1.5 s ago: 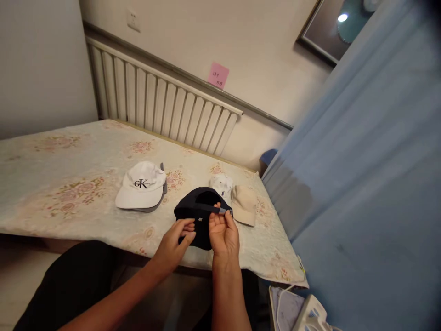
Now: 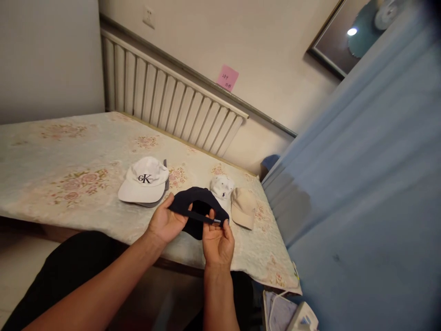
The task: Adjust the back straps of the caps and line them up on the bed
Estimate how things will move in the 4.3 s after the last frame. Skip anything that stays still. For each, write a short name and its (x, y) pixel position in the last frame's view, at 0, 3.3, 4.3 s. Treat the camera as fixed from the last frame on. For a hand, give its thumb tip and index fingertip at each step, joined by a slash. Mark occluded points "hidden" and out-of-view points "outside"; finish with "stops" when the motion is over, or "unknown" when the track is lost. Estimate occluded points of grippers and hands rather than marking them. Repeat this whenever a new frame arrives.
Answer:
navy baseball cap: (198, 209) hidden (207, 237)
left hand: (175, 195)/(181, 190) (193, 261)/(203, 269) (177, 246)/(180, 251)

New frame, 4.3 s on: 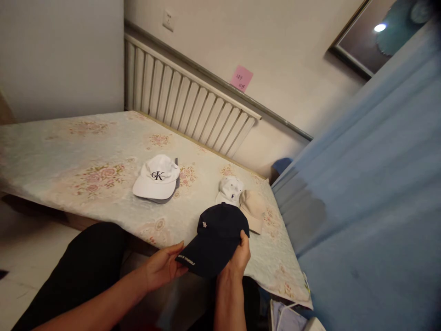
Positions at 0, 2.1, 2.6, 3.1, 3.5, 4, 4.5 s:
navy baseball cap: (216, 237) (214, 263) (209, 260) (201, 246) (198, 240) (195, 219) (192, 219)
left hand: (187, 244)/(189, 249) (200, 238)/(211, 246) (198, 229)/(213, 235) (196, 222)/(211, 229) (192, 216)/(206, 226) (190, 200)/(202, 208) (188, 200)/(199, 207)

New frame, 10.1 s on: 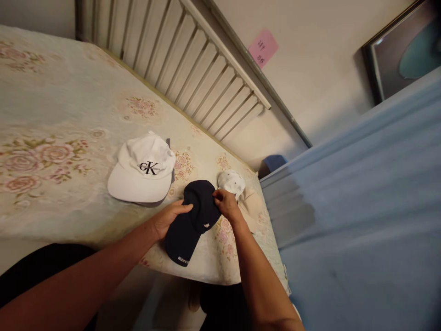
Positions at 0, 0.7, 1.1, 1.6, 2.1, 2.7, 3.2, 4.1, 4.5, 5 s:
left hand: (195, 207)/(199, 203) (193, 203)/(199, 199) (193, 202)/(200, 201) (193, 203)/(199, 198) (193, 202)/(199, 200) (191, 200)/(198, 197) (194, 204)/(201, 202) (184, 194)/(194, 197) (186, 195)/(195, 197) (194, 203)/(205, 207)
right hand: (217, 201)/(212, 196) (225, 198)/(222, 194) (224, 198)/(221, 194) (228, 201)/(227, 198) (206, 245)/(204, 248) (202, 239)/(197, 243) (205, 241)/(202, 242) (205, 243)/(206, 242) (206, 242)/(205, 241) (206, 242)/(203, 241)

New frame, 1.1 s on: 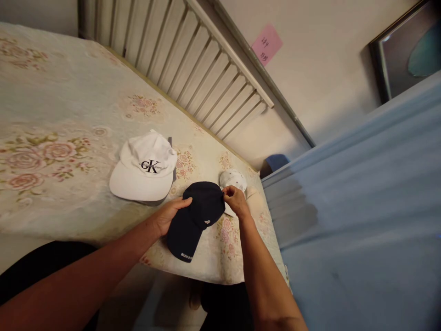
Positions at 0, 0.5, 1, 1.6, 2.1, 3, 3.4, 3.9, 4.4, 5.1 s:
left hand: (194, 201)/(201, 200) (194, 202)/(201, 198) (194, 201)/(201, 199) (193, 199)/(199, 196) (195, 203)/(202, 201) (185, 193)/(195, 196) (188, 194)/(196, 196) (195, 202)/(206, 206) stops
right hand: (226, 197)/(222, 193) (230, 201)/(228, 198) (207, 244)/(205, 247) (203, 238)/(198, 242) (207, 241)/(203, 241) (207, 243)/(207, 241) (207, 242)/(206, 240) stops

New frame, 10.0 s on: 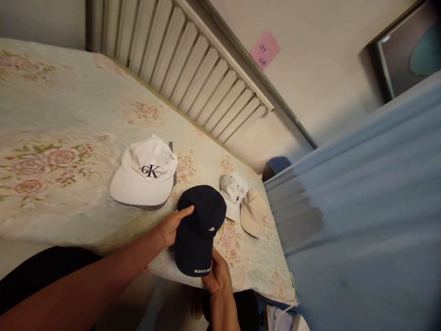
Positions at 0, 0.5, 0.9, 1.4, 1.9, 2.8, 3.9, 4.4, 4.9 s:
navy baseball cap: (199, 226) (199, 226) (199, 226) (199, 226) (199, 226) (199, 226) (195, 230) (197, 233) (210, 255)
left hand: (196, 209)/(207, 213) (196, 209)/(206, 214) (196, 209)/(206, 214) (196, 209)/(206, 214) (196, 209)/(206, 213) (195, 208)/(206, 213) (176, 220)/(190, 218) (184, 246)/(188, 232) (188, 260)/(194, 246)
right hand: (209, 246)/(203, 245) (209, 246)/(204, 245) (209, 246)/(204, 244) (209, 246)/(205, 244) (210, 246)/(204, 244) (209, 246)/(204, 245) (211, 249)/(209, 245) (215, 254)/(212, 248) (233, 265)/(229, 247)

